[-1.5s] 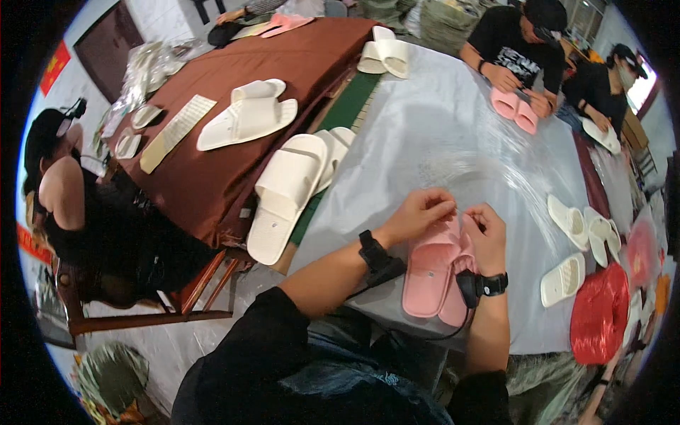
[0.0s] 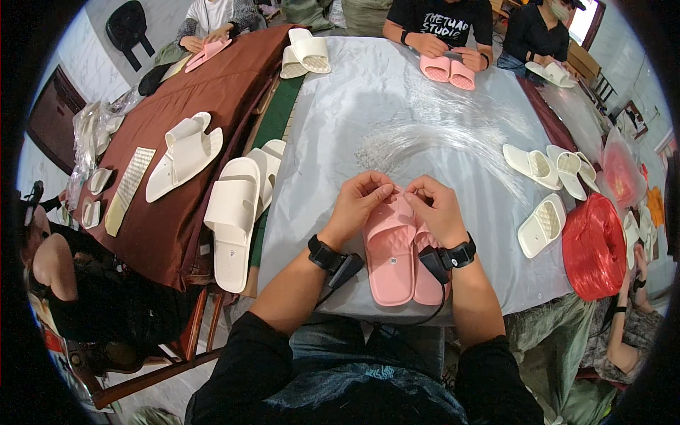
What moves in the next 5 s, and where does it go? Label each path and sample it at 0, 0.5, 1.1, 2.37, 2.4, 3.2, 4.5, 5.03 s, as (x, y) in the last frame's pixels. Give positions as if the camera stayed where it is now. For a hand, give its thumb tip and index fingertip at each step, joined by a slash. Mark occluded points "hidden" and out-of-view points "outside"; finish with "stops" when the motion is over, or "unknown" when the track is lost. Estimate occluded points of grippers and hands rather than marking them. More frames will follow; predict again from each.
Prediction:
left hand: (389, 186)/(392, 186) (389, 186)/(393, 183) (389, 187)/(392, 184) (386, 188)/(389, 187) (385, 187)/(388, 186) (383, 185)/(388, 186) (370, 161)/(372, 162) (261, 136)/(267, 138)
right hand: (408, 197)/(410, 193) (406, 198)/(405, 192) (408, 197)/(408, 194) (404, 198)/(403, 194) (404, 198)/(403, 194) (407, 195)/(408, 194) (456, 172)/(458, 156) (423, 269)/(420, 250)

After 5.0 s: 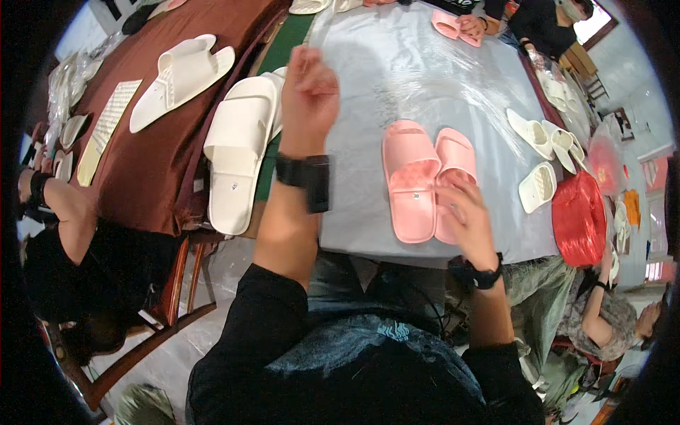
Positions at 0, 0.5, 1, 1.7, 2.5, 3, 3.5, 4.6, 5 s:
pair of pink slippers: (430, 182) (568, 174) (588, 201) (598, 217) stops
pair of white slippers: (185, 79) (185, 79) (185, 79) (185, 79) (186, 73) (243, 61) (407, 186) (413, 204) (412, 206)
left hand: (290, 52)/(297, 55) (288, 60)/(295, 58) (374, 90)/(379, 96) (416, 119)/(417, 124) (178, 72)/(186, 53) (240, 43)/(251, 28) (405, 175)/(410, 158) (382, 145)/(383, 139) (383, 145)/(383, 141)
right hand: (444, 209)/(442, 189) (561, 180)/(563, 180) (583, 197)/(588, 183) (416, 129)/(408, 134) (441, 126)/(437, 135) (457, 123)/(448, 127) (548, 193)/(543, 183) (430, 228)/(428, 232) (409, 214)/(405, 221)

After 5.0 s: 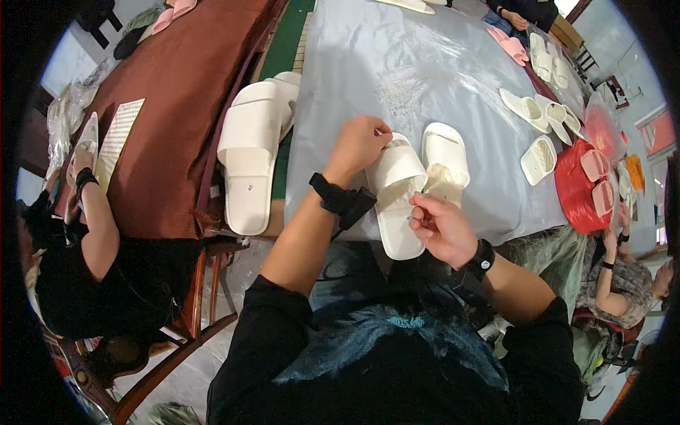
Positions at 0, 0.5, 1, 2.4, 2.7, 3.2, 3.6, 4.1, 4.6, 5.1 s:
left hand: (387, 134)/(386, 131) (389, 141)/(379, 143) (382, 123)/(376, 118) (445, 129)/(441, 126) (443, 133)/(443, 129) (450, 121)/(448, 118) (440, 108)/(441, 106) (406, 107)/(402, 102) (404, 122)/(399, 123) (398, 118)/(396, 121)
right hand: (419, 196)/(417, 203) (396, 177)/(395, 181) (434, 201)/(425, 195) (456, 190)/(448, 195) (450, 169)/(442, 173) (462, 172)/(449, 181) (458, 95)/(447, 92) (428, 117)/(429, 122) (421, 124)/(423, 123) (416, 128)/(419, 127)

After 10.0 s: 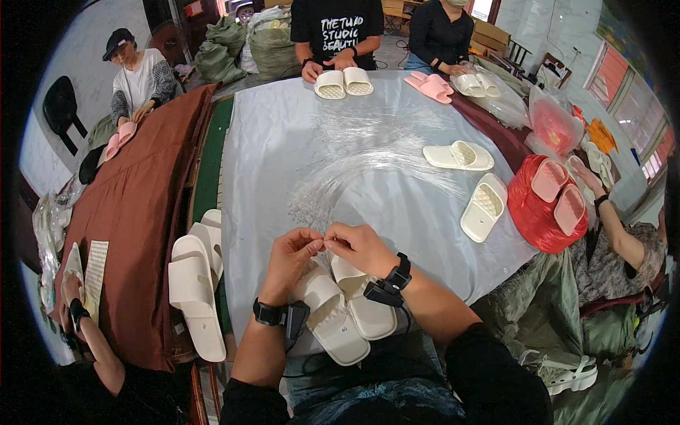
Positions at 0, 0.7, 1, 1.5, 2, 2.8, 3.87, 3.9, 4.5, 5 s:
clear plastic tie: (324, 242) (323, 242) (323, 241) (333, 234) (332, 231) (335, 233) (333, 234) (333, 233) (328, 238) (325, 242)
right hand: (329, 244)/(332, 240) (327, 245)/(330, 240) (329, 245)/(331, 240) (338, 237)/(338, 233) (344, 229)/(343, 228) (344, 233)/(343, 232) (343, 235)/(342, 233) (343, 235)/(342, 233) (333, 240)/(332, 234) (331, 244)/(331, 241)

